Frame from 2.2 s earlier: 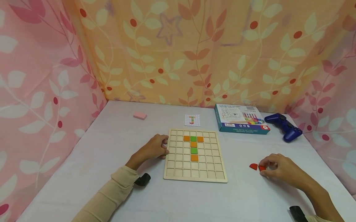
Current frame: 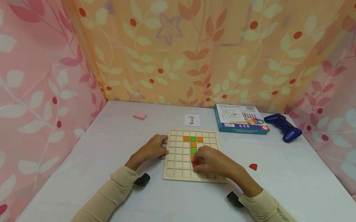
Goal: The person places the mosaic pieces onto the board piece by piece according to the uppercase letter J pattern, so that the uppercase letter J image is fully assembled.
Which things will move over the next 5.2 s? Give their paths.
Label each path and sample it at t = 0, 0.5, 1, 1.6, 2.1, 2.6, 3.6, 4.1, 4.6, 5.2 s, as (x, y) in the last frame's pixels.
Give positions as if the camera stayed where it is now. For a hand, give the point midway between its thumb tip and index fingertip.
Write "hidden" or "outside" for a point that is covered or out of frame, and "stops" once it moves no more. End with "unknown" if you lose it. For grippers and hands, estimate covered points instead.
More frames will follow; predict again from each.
red quarter-circle mosaic piece: (254, 166) (254, 166) (254, 166) (254, 166) (254, 166) (254, 166) (252, 164) (246, 162) (223, 157) (201, 158)
right hand: (192, 167) (194, 166) (194, 166) (207, 160) (234, 161) (250, 166) (250, 166) (243, 164) (221, 159) (198, 160)

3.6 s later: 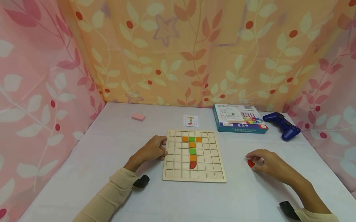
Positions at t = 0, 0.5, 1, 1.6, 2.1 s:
red quarter-circle mosaic piece: (251, 163) (244, 161) (222, 157) (199, 159) (187, 162)
right hand: (249, 165) (243, 163) (220, 159) (197, 160) (185, 166)

